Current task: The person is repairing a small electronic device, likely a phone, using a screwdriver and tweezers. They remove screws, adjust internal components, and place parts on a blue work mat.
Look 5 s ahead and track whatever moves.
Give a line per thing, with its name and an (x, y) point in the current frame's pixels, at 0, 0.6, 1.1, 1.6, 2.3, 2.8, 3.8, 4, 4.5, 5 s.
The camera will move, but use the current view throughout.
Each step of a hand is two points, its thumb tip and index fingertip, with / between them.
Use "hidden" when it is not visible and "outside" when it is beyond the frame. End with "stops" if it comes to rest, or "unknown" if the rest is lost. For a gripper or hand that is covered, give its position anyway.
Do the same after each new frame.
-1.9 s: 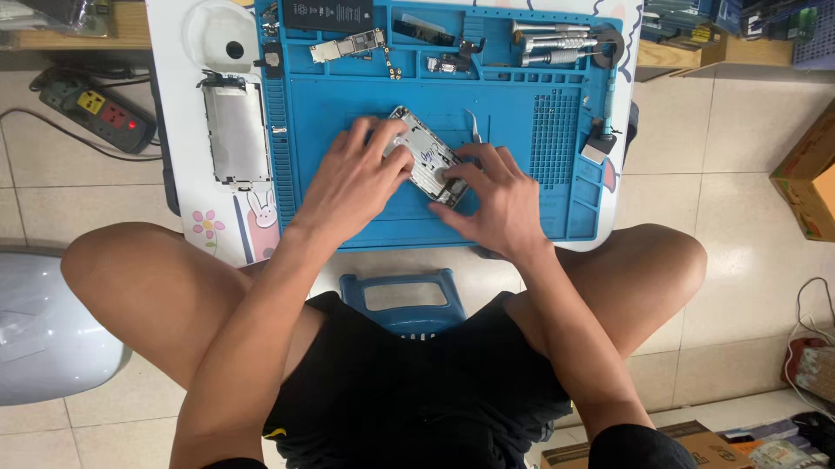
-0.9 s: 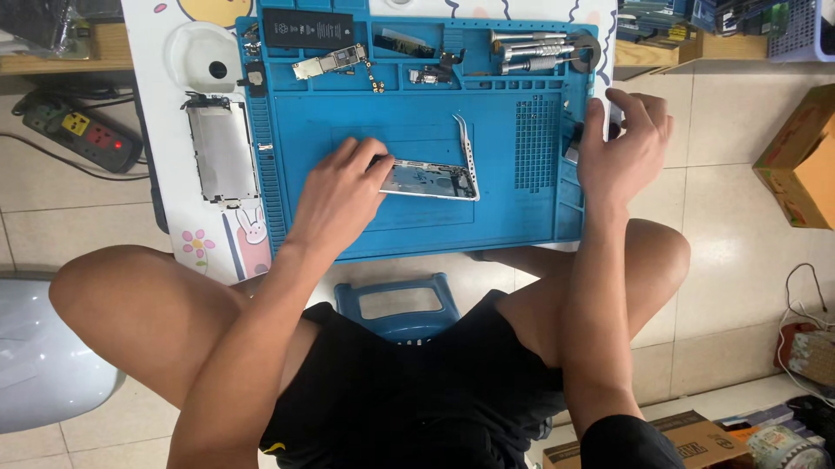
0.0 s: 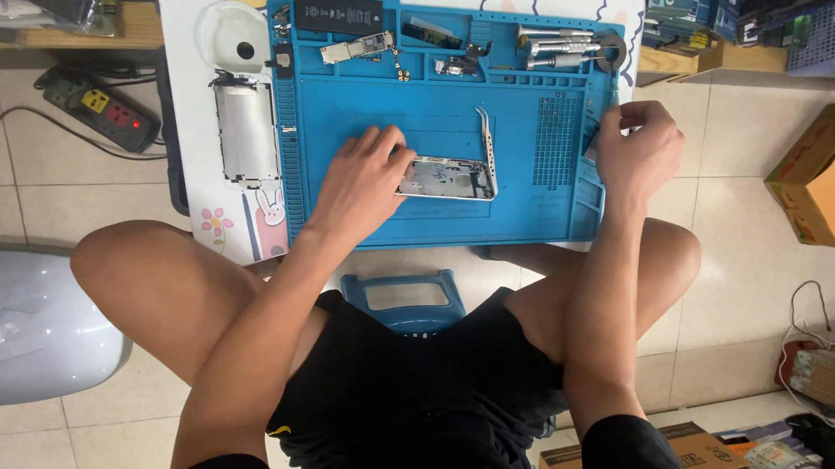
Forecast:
teal precision screwdriver: (613, 99) (576, 80) (479, 48) (479, 51) outside (416, 53) (515, 130) (514, 142) (457, 176) (427, 181)
black flex cable assembly: (459, 63) (459, 63) (459, 63) (464, 64) (333, 19) (337, 33) (337, 33) (337, 33) (337, 33) hidden
left hand: (402, 185)/(400, 174) (412, 211)/(404, 163) (408, 209)/(407, 161) (405, 204)/(402, 166) (415, 206)/(410, 156) (408, 202)/(405, 165) (402, 171)/(402, 167) (404, 169)/(402, 165) (403, 183)/(405, 176) (403, 174)/(399, 182)
right hand: (616, 114)/(618, 116) (578, 97)/(598, 73) (474, 65)/(484, 33) (484, 69)/(493, 46) (352, 9)/(353, 4) (450, 64)/(457, 40) (509, 139)/(513, 124) (514, 144)/(507, 134) (460, 177)/(461, 170) (441, 183)/(444, 179)

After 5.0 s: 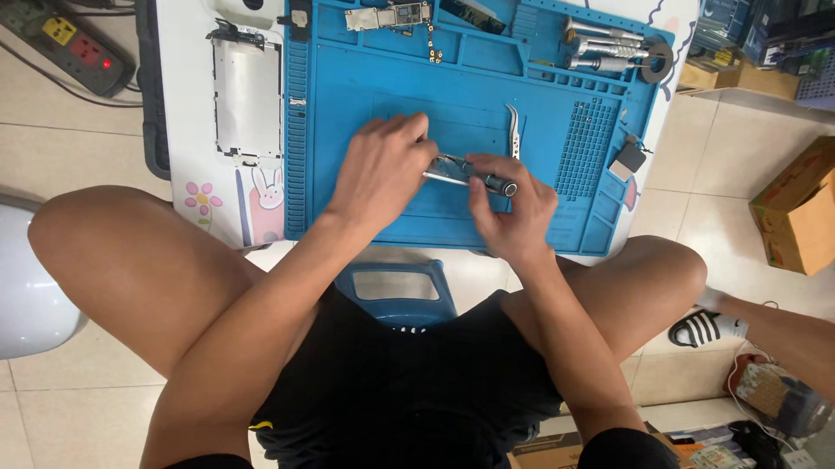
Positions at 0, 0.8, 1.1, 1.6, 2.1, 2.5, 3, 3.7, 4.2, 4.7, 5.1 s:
teal precision screwdriver: (483, 176) (478, 179) (478, 178) (465, 174) (471, 168) (461, 169) (462, 166) (461, 167) (472, 163) (459, 167) (466, 166)
left hand: (424, 156)/(420, 164) (426, 151)/(414, 166) (427, 158)/(424, 161) (417, 145)/(407, 170) (427, 157)/(419, 165) (428, 145)/(416, 161) (431, 148)/(414, 168) (430, 148)/(418, 163) (414, 139)/(415, 153) (434, 147)/(414, 167) (408, 135)/(416, 152)
right hand: (474, 173)/(476, 168) (470, 174)/(473, 170) (469, 174)/(471, 169) (461, 176)/(473, 171) (469, 169)/(486, 142) (463, 175)/(468, 160) (468, 178)/(482, 177) (455, 174)/(474, 182) (458, 168)/(488, 165) (460, 171)/(467, 175) (459, 169)/(477, 169)

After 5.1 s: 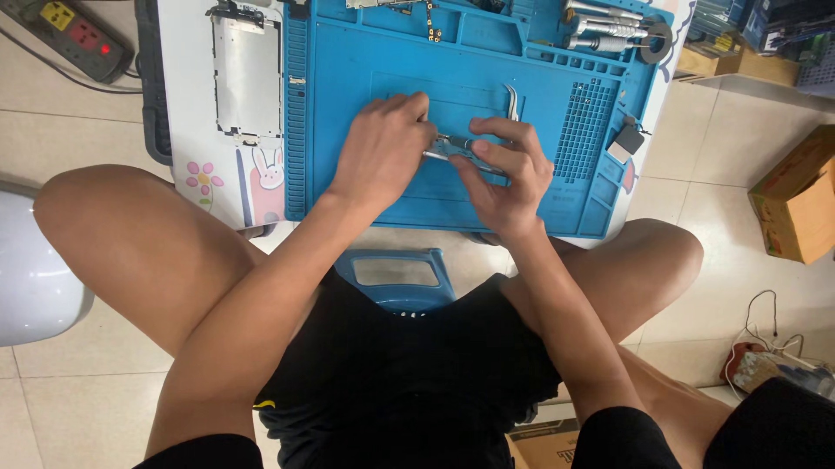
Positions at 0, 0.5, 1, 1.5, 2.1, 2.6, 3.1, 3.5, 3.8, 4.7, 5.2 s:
teal precision screwdriver: (465, 143) (461, 142) (459, 140) (472, 138) (466, 140) (464, 141) (463, 139) (461, 140) (464, 140) (489, 152) (493, 155)
left hand: (407, 116)/(415, 133) (426, 128)/(414, 146) (429, 132)/(423, 137) (425, 142)/(421, 144) (427, 134)/(416, 151) (427, 131)/(417, 147) (392, 118)/(405, 129) (418, 127)/(412, 139) (401, 117)/(409, 134) (437, 150)/(430, 151) (439, 151)/(432, 156)
right hand: (458, 147)/(475, 145) (460, 149)/(470, 151) (459, 146)/(460, 149) (468, 141)/(486, 142) (459, 144)/(475, 145) (461, 144)/(472, 146) (462, 138)/(474, 141) (460, 141)/(471, 145) (463, 142)/(470, 143) (481, 141)/(489, 131) (487, 140)/(493, 126)

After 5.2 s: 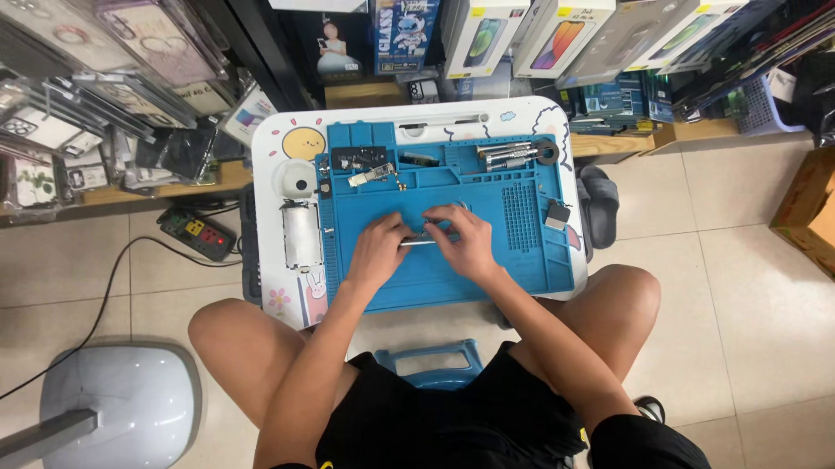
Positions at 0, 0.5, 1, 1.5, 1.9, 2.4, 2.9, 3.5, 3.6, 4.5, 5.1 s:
silver phone housing: (420, 238) (412, 235) (410, 227) (410, 226) (405, 226) (426, 237) (428, 243) (423, 236) stops
teal precision screwdriver: (432, 228) (422, 225) (423, 220) (418, 220) (410, 217) (429, 226) (428, 227) (424, 222) stops
left hand: (411, 237)/(407, 242) (402, 235)/(399, 240) (398, 229)/(401, 229) (399, 233)/(398, 232) (393, 228)/(394, 231) (413, 245)/(412, 242) (409, 247)/(410, 241) (416, 254)/(405, 229) (416, 254)/(406, 229) (405, 237)/(402, 234) (402, 230)/(396, 234)
right hand: (428, 221)/(425, 212) (420, 218)/(418, 210) (419, 215)/(418, 207) (413, 218)/(413, 210) (407, 213)/(403, 205) (427, 222)/(424, 214) stops

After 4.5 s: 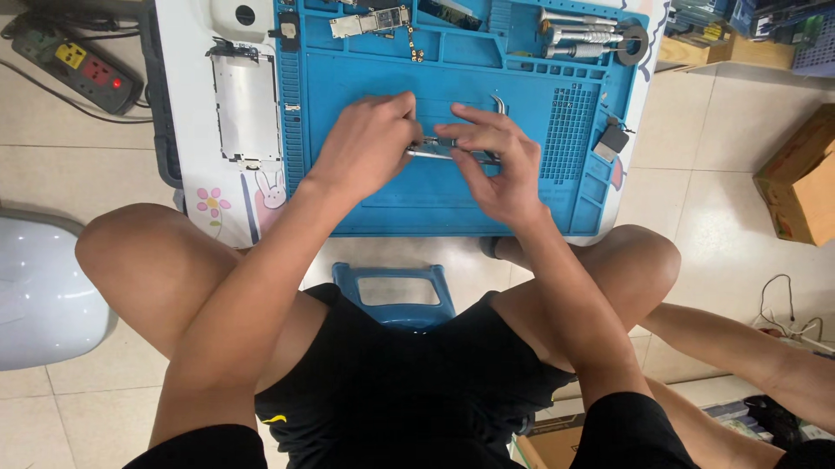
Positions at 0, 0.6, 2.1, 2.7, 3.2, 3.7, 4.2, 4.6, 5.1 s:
left hand: (410, 147)/(407, 142) (409, 137)/(400, 144) (401, 136)/(399, 147) (416, 135)/(409, 144) (431, 155)/(415, 140) (400, 144)/(400, 153) (395, 135)/(397, 151) stops
right hand: (453, 142)/(460, 146) (447, 142)/(462, 136) (430, 164)/(448, 141) (445, 137)/(455, 127) (452, 133)/(451, 127) (446, 145)/(452, 137) (444, 144)/(454, 143) (450, 139)/(456, 139) (452, 144)/(464, 137)

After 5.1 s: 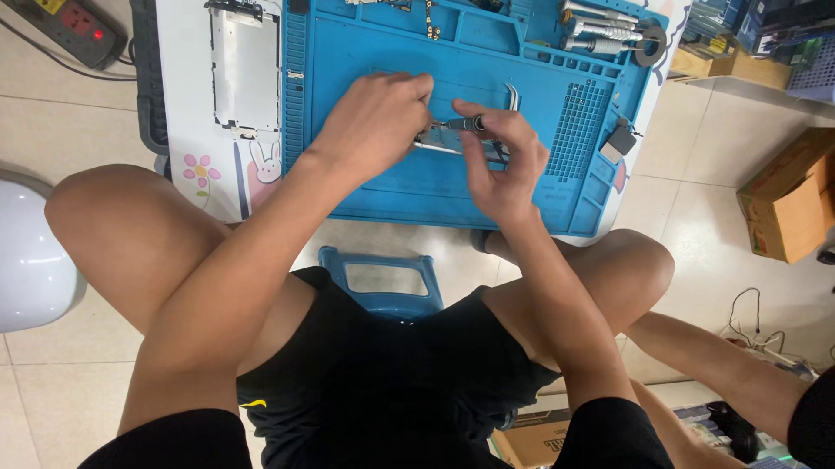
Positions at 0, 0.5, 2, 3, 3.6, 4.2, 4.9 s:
teal precision screwdriver: (465, 124) (464, 118) (468, 120) (551, 98) (535, 67) (509, 90) (528, 83)
left hand: (400, 117)/(403, 134) (406, 119)/(408, 130) (403, 127)/(409, 133) (402, 184)/(413, 135) (413, 179)/(418, 131) (444, 76)/(455, 66) (457, 87)/(455, 72)
right hand: (468, 128)/(485, 122) (470, 123)/(480, 122) (465, 127)/(486, 124) (554, 104)/(594, 74) (530, 71)/(550, 71) (516, 92)/(530, 88) (534, 91)/(548, 97)

